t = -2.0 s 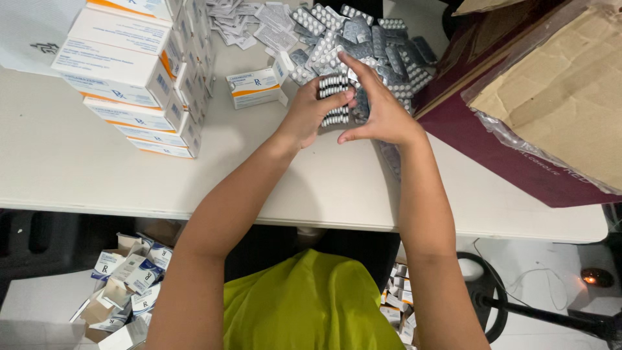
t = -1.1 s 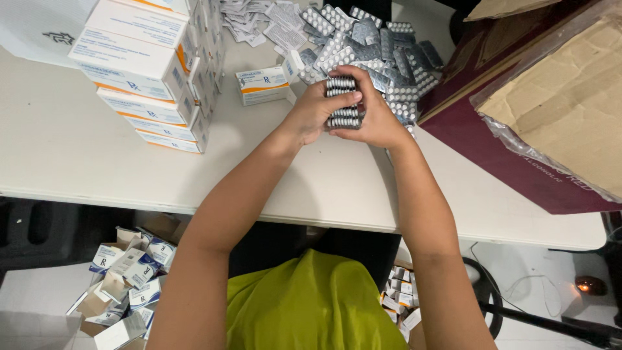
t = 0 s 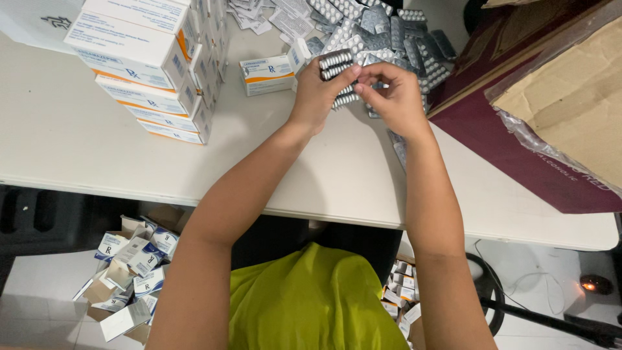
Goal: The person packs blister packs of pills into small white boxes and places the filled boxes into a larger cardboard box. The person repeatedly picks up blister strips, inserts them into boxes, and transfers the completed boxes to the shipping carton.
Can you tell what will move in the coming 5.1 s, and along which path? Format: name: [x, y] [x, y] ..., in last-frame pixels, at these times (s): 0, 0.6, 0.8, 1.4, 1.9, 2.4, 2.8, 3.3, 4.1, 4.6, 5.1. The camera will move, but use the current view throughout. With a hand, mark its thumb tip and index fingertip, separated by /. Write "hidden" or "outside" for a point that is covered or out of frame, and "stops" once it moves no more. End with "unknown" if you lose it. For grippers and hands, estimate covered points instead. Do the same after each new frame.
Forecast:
right hand: [357, 88]/[358, 76] [349, 96]/[355, 75] [349, 96]/[355, 75] [345, 99]/[356, 74] [342, 99]/[355, 70] [341, 99]/[356, 69] [336, 105]/[357, 67] [363, 82]/[359, 71] [360, 85]/[359, 72] [356, 88]/[356, 73] [357, 93]/[353, 74]

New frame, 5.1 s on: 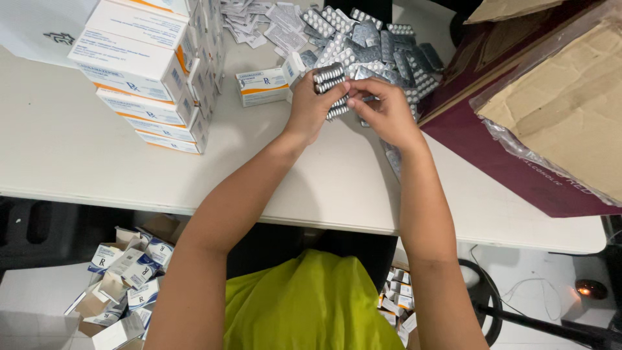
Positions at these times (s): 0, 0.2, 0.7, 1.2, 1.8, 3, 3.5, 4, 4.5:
right hand: [349, 103]/[345, 85] [370, 122]/[367, 97] [384, 176]/[394, 145] [355, 97]/[385, 63] [351, 93]/[383, 55] [350, 94]/[350, 85] [352, 93]/[352, 84] [352, 94]/[352, 85] [343, 102]/[348, 88]

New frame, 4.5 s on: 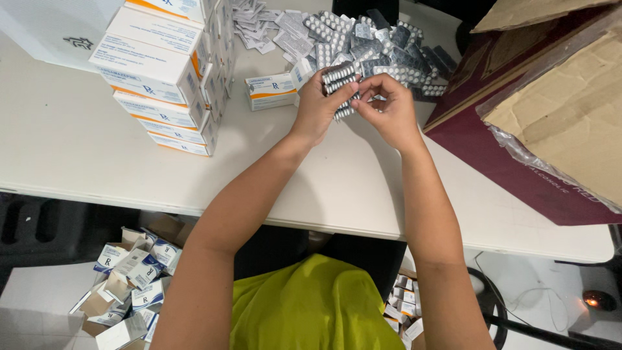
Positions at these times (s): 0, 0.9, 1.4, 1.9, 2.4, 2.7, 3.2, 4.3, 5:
stack of blister packs: [341, 90] [345, 89] [343, 89] [343, 89] [338, 88] [333, 85] [403, 65] [384, 97] [369, 105]
white and orange medicine box: [272, 90] [272, 90] [272, 90] [272, 90] [272, 90] [272, 90] [268, 83] [320, 98] [322, 99]
left hand: [352, 84]/[348, 72] [353, 84]/[346, 71] [353, 85]/[347, 72] [353, 84]/[348, 72] [351, 83]/[340, 70] [345, 75]/[338, 68] [312, 107]/[310, 51] [327, 96]/[338, 85] [328, 89]/[337, 86]
right hand: [352, 104]/[358, 90] [348, 108]/[362, 89] [346, 109]/[361, 88] [345, 110]/[361, 87] [335, 114]/[353, 83] [328, 110]/[349, 74] [393, 71]/[403, 59] [395, 105]/[377, 83] [373, 109]/[357, 95]

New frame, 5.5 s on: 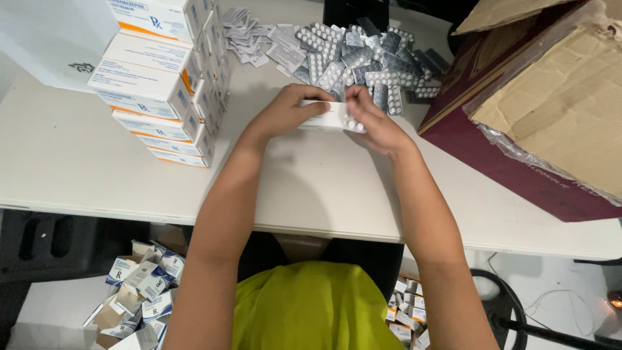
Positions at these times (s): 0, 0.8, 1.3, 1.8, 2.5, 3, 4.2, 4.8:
white and orange medicine box: [322, 116] [353, 107] [357, 112] [353, 121] [353, 118] [322, 80] [132, 27] [132, 27]
left hand: [329, 110]/[334, 107] [348, 104]/[341, 72] [350, 120]/[356, 100] [350, 124]/[342, 104] [351, 131]/[352, 95] [297, 101]/[299, 64] [329, 94]/[329, 63] [376, 101]/[354, 63]
right hand: [351, 104]/[346, 100] [388, 81]/[384, 81] [365, 102]/[369, 85] [360, 115]/[362, 107] [357, 119]/[362, 106] [326, 103]/[355, 78] [350, 107]/[356, 84] [382, 89]/[398, 73]

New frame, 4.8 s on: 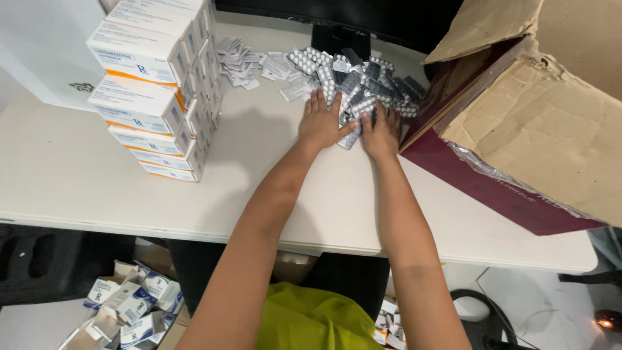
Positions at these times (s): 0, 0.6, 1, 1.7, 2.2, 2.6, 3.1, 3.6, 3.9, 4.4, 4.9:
white and orange medicine box: hidden hidden hidden hidden hidden hidden hidden [395, 339] [391, 332] outside [414, 156]
folded paper leaflet: [296, 90] [300, 94] [298, 86] [344, 119] [343, 126] [370, 159] [283, 222] [283, 222] [283, 222] [283, 222] [326, 183]
left hand: [358, 124]/[337, 90] [299, 104]/[294, 92] [286, 85]/[287, 83] [335, 107]/[341, 100] [340, 114]/[345, 107] [358, 158]/[362, 145] [422, 339]/[442, 321] [382, 344]/[394, 327] [373, 342]/[386, 327] outside/[440, 312] [352, 172]/[370, 135]
right hand: [364, 114]/[378, 100] [368, 115]/[381, 103] [370, 111]/[380, 101] [349, 122]/[351, 105] [348, 127]/[351, 122] [364, 187]/[368, 173] [394, 289]/[398, 277] [326, 320]/[328, 310] [325, 315]/[333, 302] [429, 341]/[433, 338] [383, 152]/[382, 144]

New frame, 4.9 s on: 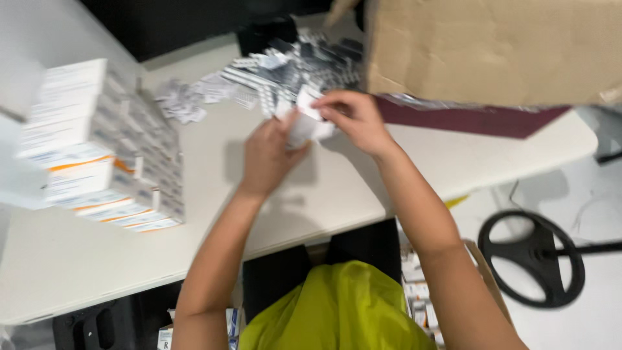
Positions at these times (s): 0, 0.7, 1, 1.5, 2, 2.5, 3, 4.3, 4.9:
white and orange medicine box: [303, 123] [240, 115] [245, 118] [249, 114] [256, 112] [264, 110] [268, 109] [236, 123] [236, 123]
folded paper leaflet: [292, 168] [318, 111] [313, 109] [284, 98] [284, 106] [285, 108] hidden hidden hidden
blister strip of white pills: hidden hidden hidden hidden hidden hidden hidden [324, 79] [278, 84]
left hand: [307, 147]/[295, 112] [262, 124]/[246, 93] [266, 127]/[248, 96] [268, 120]/[256, 93] [270, 116]/[268, 96] [272, 115]/[267, 95] [275, 124]/[256, 92] [273, 100]/[273, 94] [276, 96]/[286, 103]
right hand: [324, 115]/[319, 109] [325, 122]/[311, 104] [312, 105]/[313, 101] [293, 98]/[293, 80] [290, 102]/[292, 99] [290, 106]/[294, 102] [298, 83]/[305, 80] [320, 99]/[334, 82] [290, 99]/[291, 99]

